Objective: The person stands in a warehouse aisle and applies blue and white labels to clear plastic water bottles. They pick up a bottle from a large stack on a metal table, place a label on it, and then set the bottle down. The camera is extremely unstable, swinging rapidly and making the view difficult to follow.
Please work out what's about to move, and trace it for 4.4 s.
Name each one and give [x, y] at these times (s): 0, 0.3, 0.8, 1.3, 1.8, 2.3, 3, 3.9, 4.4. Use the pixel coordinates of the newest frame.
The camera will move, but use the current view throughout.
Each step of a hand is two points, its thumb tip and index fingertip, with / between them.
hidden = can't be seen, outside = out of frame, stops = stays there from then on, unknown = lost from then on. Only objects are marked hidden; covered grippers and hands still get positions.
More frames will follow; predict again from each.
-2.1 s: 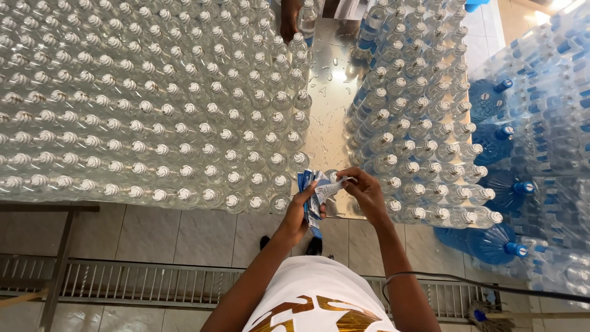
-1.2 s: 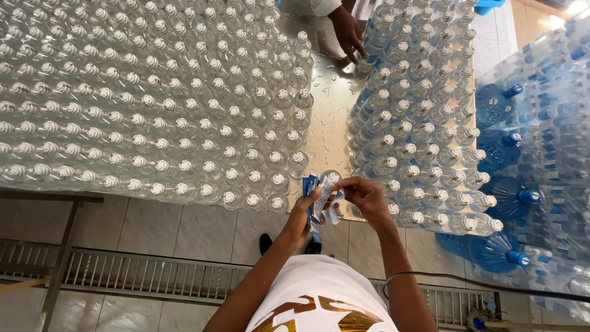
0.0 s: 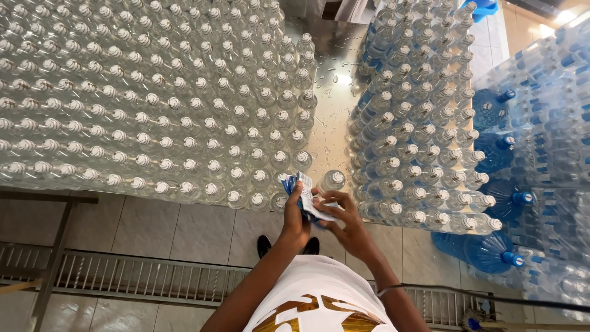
stack of blue and white labels: [301, 194] [305, 196] [295, 197] [293, 196] [293, 197] [289, 199] [288, 203] [264, 228] [244, 229]
clear water bottle: [333, 182] [333, 182] [333, 182] [333, 182] [332, 181] [332, 182] [330, 182] [336, 97] [384, 60]
blue and white label sleeve: [324, 212] [345, 185] [343, 172] [349, 177] [334, 179] [325, 186] [320, 188] [329, 106] hidden
left hand: [299, 178]/[316, 186] [303, 183]/[313, 186] [291, 183]/[302, 185] [290, 182]/[301, 183] [292, 182]/[303, 184] [287, 184]/[299, 188] [288, 186]/[299, 190] [258, 215]/[273, 203] [236, 215]/[248, 204]
right hand: [320, 222]/[315, 205] [339, 201]/[349, 186] [353, 176]/[354, 159] [356, 186]/[346, 156] [326, 186]/[344, 158] [318, 190]/[344, 165] [314, 193]/[342, 171] [336, 87]/[338, 76] [377, 60]/[378, 59]

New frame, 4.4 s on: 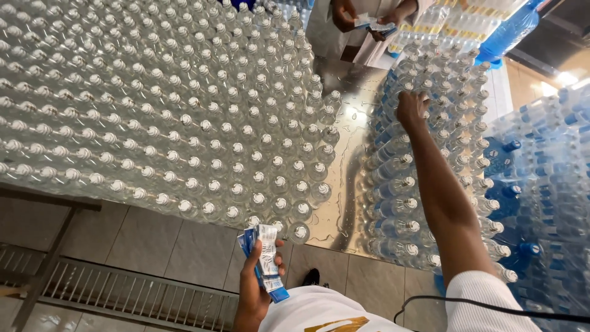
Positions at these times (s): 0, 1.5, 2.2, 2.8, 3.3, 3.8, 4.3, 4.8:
stack of blue and white labels: [265, 258] [324, 265] [322, 263] [321, 257] [313, 256] [313, 258] [300, 259] [299, 264]
clear water bottle: [321, 192] [321, 192] [321, 192] [321, 192] [321, 192] [346, 213] stops
blue and white label sleeve: hidden [336, 257] [333, 254] [360, 228] [355, 210] [345, 215] [338, 216] [339, 216]
left hand: [259, 244]/[270, 233] [333, 251]/[347, 256] [327, 244]/[344, 247] [326, 236]/[341, 248] [316, 232]/[335, 249] [317, 237]/[334, 252] [304, 238]/[323, 251] [302, 243]/[320, 254]
right hand: [397, 107]/[398, 105] [343, 255]/[347, 233] [350, 244]/[351, 227] [372, 221]/[370, 212] [363, 221]/[366, 203] [340, 221]/[360, 197] [335, 223]/[350, 211] [342, 217]/[366, 196]

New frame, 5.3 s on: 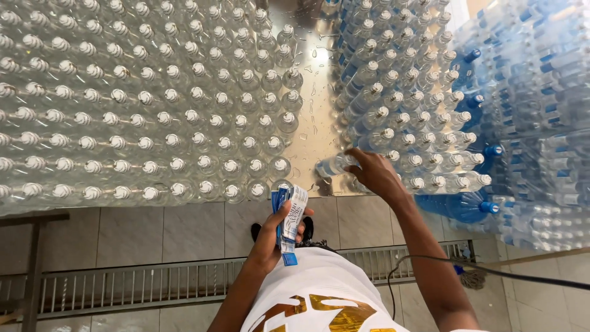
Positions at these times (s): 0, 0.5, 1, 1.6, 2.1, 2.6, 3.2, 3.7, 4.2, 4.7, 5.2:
stack of blue and white labels: [289, 218] [284, 219] [264, 219] [252, 226] [236, 218] [249, 212] [246, 228] [305, 208] [314, 216] [295, 224] [281, 218]
clear water bottle: [337, 165] [354, 177] [359, 175] stops
clear water bottle: [280, 188] [280, 188] [280, 188] [280, 188] [280, 188] [280, 188] [286, 192] [314, 158] stops
blue and white label sleeve: [326, 169] [341, 178] stops
blue and white label sleeve: hidden hidden hidden hidden hidden hidden hidden hidden [322, 205] [304, 210] [300, 202]
left hand: [290, 197]/[312, 207] [284, 204]/[300, 202] [261, 203]/[277, 195] [254, 210]/[271, 210] [237, 203]/[257, 200] [249, 199]/[273, 196] [243, 213]/[264, 204] [302, 192]/[320, 189] [318, 204]/[329, 201] [297, 207]/[312, 209] [290, 198]/[303, 210]
right hand: [347, 169]/[344, 155] [369, 182]/[355, 166] [294, 199]/[307, 173] [281, 198]/[299, 165] [378, 287]/[392, 268] [418, 328]/[429, 329] [275, 200]/[291, 177] [308, 168]/[328, 146] [329, 199]/[327, 184] [318, 193]/[315, 181] [310, 197]/[312, 174]

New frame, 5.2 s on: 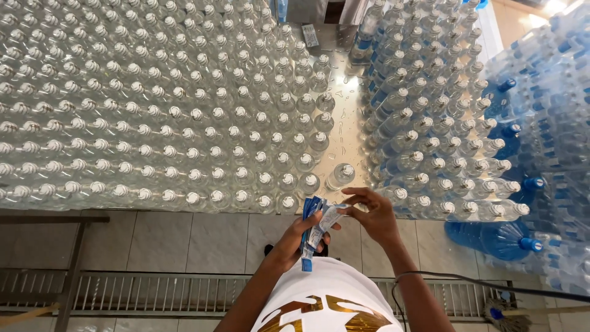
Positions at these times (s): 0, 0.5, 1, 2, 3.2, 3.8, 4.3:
stack of blue and white labels: [313, 229] [301, 223] [300, 221] [295, 225] [302, 227] [289, 229] [300, 229]
clear water bottle: [341, 176] [341, 176] [339, 175] [339, 176] [382, 177] [383, 181] [383, 181]
clear water bottle: [309, 184] [309, 184] [309, 184] [309, 184] [309, 184] [309, 184] [326, 181]
blue and white label sleeve: [332, 215] [347, 165] [341, 168] [333, 182] [369, 180] [368, 184] [367, 187]
left hand: [323, 210]/[335, 223] [305, 209]/[317, 210] [304, 207]/[317, 210] [299, 206]/[317, 216] [304, 214]/[320, 219] [291, 210]/[312, 218] [300, 209]/[323, 219]
right hand: [341, 211]/[344, 190] [358, 163]/[357, 154] [344, 183]/[352, 165] [327, 189]/[344, 172] [392, 178]/[390, 169] [356, 190]/[354, 168] [318, 190]/[331, 170]

